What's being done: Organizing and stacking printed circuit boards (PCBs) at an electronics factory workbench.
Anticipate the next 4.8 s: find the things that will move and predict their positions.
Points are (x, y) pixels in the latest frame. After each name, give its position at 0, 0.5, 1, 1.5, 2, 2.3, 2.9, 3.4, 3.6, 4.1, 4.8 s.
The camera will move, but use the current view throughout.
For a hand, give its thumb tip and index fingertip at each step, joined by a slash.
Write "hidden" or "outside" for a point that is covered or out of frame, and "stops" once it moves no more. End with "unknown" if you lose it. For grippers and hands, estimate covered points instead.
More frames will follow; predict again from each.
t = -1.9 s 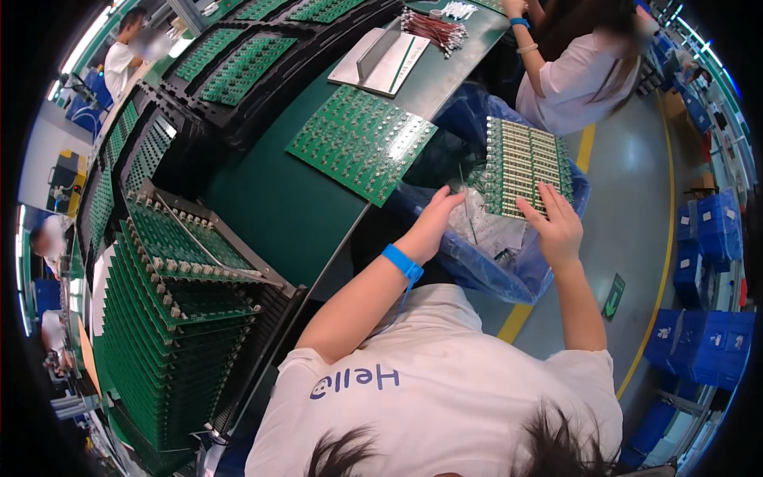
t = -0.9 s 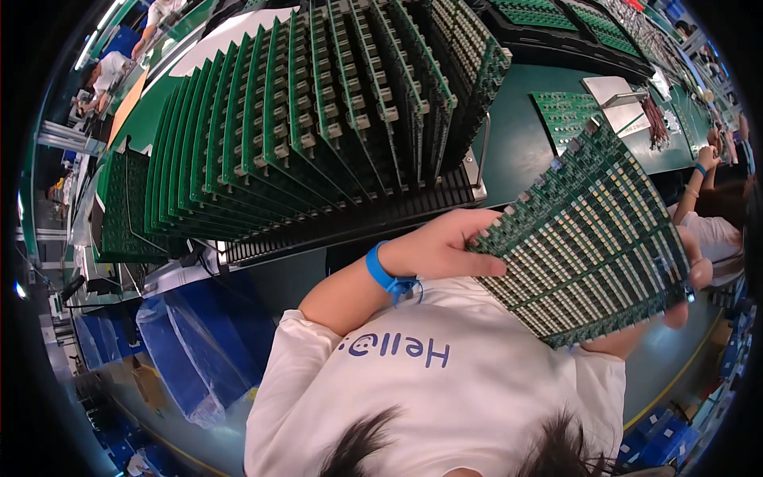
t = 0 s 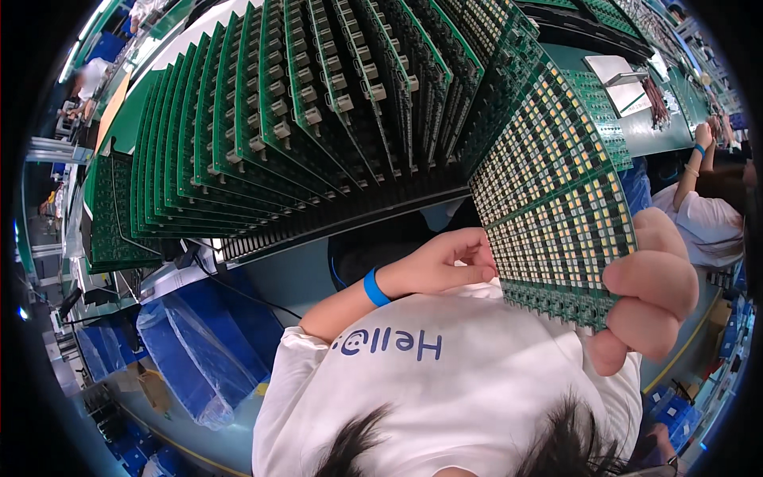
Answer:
green LED circuit board panel: (548, 191) (505, 138) (485, 69) outside stops
green LED circuit board panel: (459, 83) (459, 83) (459, 83) (459, 83) (459, 83) (459, 83) (459, 83) (459, 83) (416, 10) (417, 12) (696, 243)
left hand: (498, 275)/(501, 266) (487, 245)/(496, 231) (477, 262)/(489, 250) (323, 369)/(345, 327) unknown
right hand: (589, 339)/(608, 312) (533, 207)/(567, 171) (483, 87)/(515, 48) (511, 80)/(509, 33) (386, 427)/(375, 404) outside (457, 85)/(452, 50) (437, 75)/(450, 57) (446, 71)/(454, 52) (454, 73)/(460, 61) (721, 278)/(720, 270)

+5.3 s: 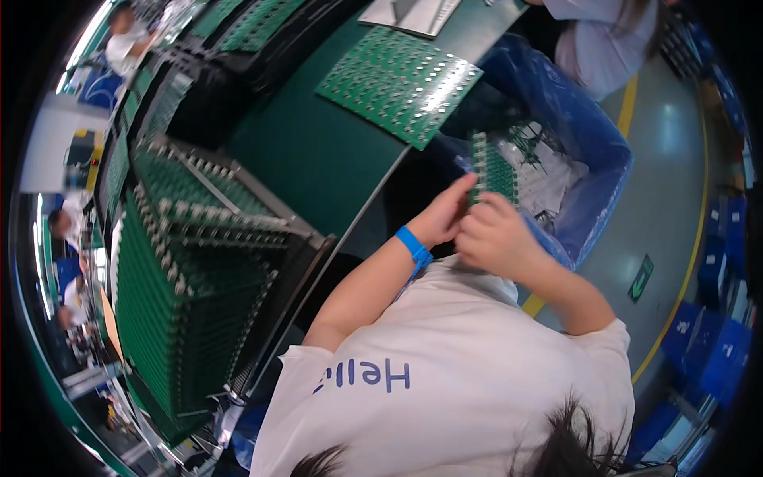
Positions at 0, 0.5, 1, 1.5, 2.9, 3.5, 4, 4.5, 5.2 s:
green LED circuit board panel: (494, 176) (492, 219) stops
left hand: (476, 170)/(500, 182) (465, 185)/(463, 171) (486, 163)/(488, 161) (494, 172)/(501, 148) (484, 180)/(488, 169) (481, 183)/(485, 171) (484, 193)/(484, 181) (483, 196)/(481, 191) (481, 192)/(479, 190)
right hand: (474, 245)/(479, 235) (535, 191)/(539, 181) (549, 202)/(551, 198) (550, 207)/(553, 203) (544, 220)/(546, 214) (551, 211)/(558, 204) (549, 220)/(552, 212) (541, 232)/(544, 226) (536, 240)/(539, 235)

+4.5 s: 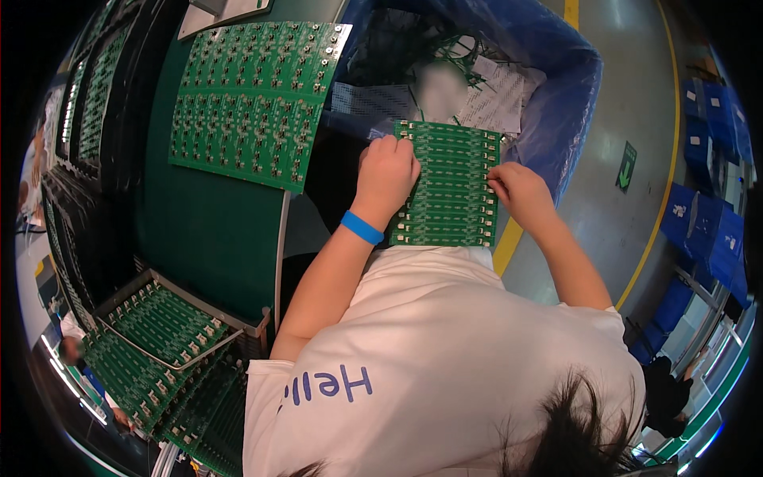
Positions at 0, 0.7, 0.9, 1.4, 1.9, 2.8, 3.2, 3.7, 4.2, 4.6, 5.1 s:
left hand: (420, 157)/(415, 155) (416, 155)/(413, 156) (424, 152)/(418, 148) (418, 167)/(413, 159) (413, 164)/(411, 161) (422, 165)/(423, 148) (415, 171)/(411, 161) (412, 170)/(411, 166) (418, 164)/(413, 139) (418, 171)/(415, 157) (417, 178)/(413, 172)
right hand: (502, 180)/(504, 172) (498, 191)/(500, 185) (500, 190)/(502, 183) (497, 203)/(498, 192) (515, 182)/(519, 172) (513, 182)/(513, 170) (492, 223)/(493, 215) (495, 227)/(497, 217) (490, 230)/(493, 224) (496, 227)/(499, 221) (509, 199)/(515, 182)

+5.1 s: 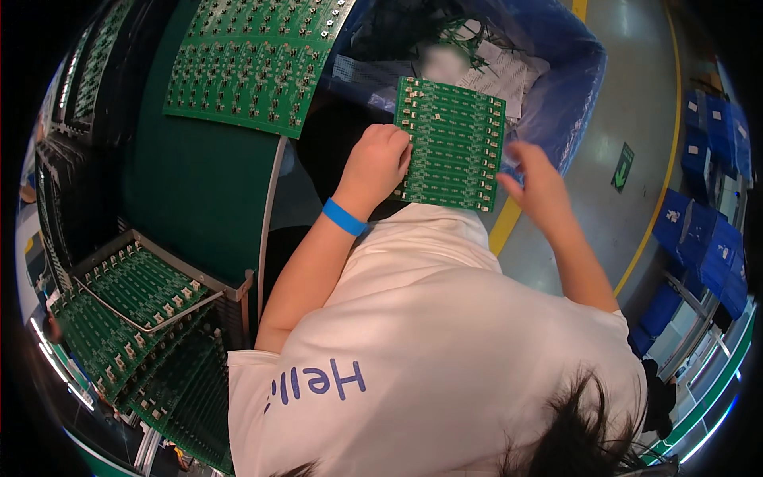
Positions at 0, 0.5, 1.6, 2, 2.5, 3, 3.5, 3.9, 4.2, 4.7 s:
left hand: (417, 148)/(414, 142) (412, 146)/(416, 146) (421, 148)/(418, 145) (423, 148)/(419, 143) (423, 148)/(423, 140) (423, 142)/(427, 135) (416, 160)/(420, 151) (416, 161)/(417, 153) (419, 162)/(419, 155) (424, 162)/(427, 153)
right hand: (511, 176)/(517, 159) (495, 209)/(496, 205) (417, 198)/(417, 191) (443, 174)/(443, 160) (428, 176)/(430, 165) (423, 175)/(424, 165) (423, 172)/(424, 165) (427, 161)/(432, 144) (492, 125)/(512, 113) (493, 126)/(492, 128)

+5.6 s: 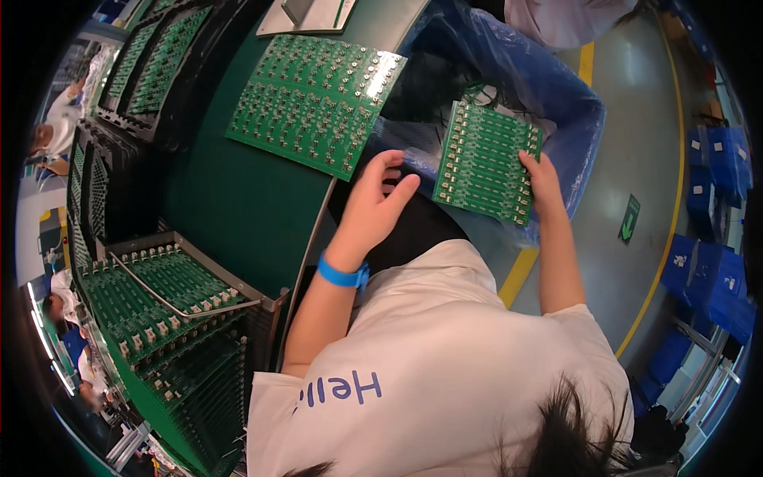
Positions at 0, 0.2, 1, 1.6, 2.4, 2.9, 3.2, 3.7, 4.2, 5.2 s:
green LED circuit board panel: (489, 162) (482, 159) (389, 113) (426, 87) outside outside outside outside outside outside
left hand: (424, 181)/(412, 154) (443, 187)/(446, 166) (356, 188)/(354, 154) (352, 220)/(341, 168) (249, 458)/(381, 462) (245, 473)/(379, 463) (250, 465)/(370, 457) (241, 474)/(368, 468) (242, 450)/(321, 452) (269, 439)/(308, 435)
right hand: (530, 146)/(523, 143) (536, 138)/(526, 126) (565, 438)/(537, 440) (433, 172)/(398, 124) outside outside outside outside outside outside

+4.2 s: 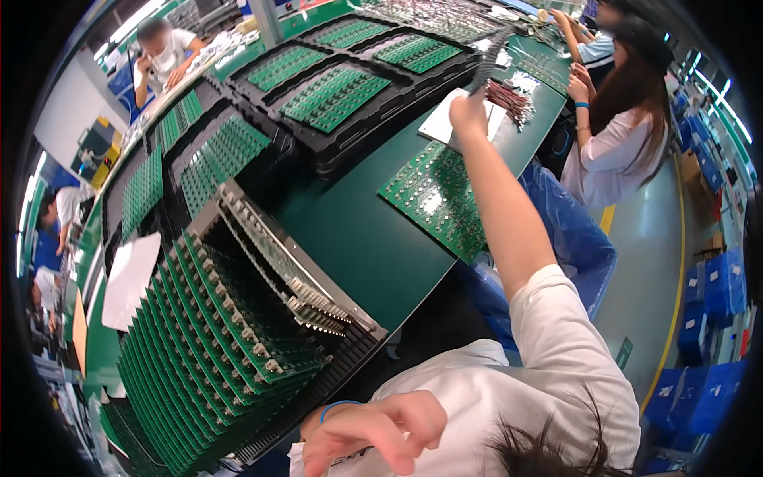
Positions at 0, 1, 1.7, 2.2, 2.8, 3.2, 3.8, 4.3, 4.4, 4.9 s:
green LED circuit board panel: (486, 67) (440, 55) (511, 67) (494, 75) (595, 150) (525, 98) (487, 94) (475, 100) (471, 100) (500, 92)
left hand: (291, 460)/(402, 470) (312, 459)/(368, 461) (312, 442)/(365, 440) (334, 459)/(389, 454) (345, 456)/(400, 452) (347, 460)/(407, 454) (339, 463)/(407, 458) (352, 462)/(403, 461) (351, 463)/(401, 461) (346, 463)/(407, 460)
right hand: (470, 94)/(486, 87) (444, 97)/(473, 81) (496, 83)/(481, 90) (482, 99)/(464, 101) (579, 189)/(576, 181) (561, 120)/(542, 98) (525, 96)/(524, 93) (513, 92)/(512, 84) (504, 84)/(505, 78) (522, 108)/(518, 101)

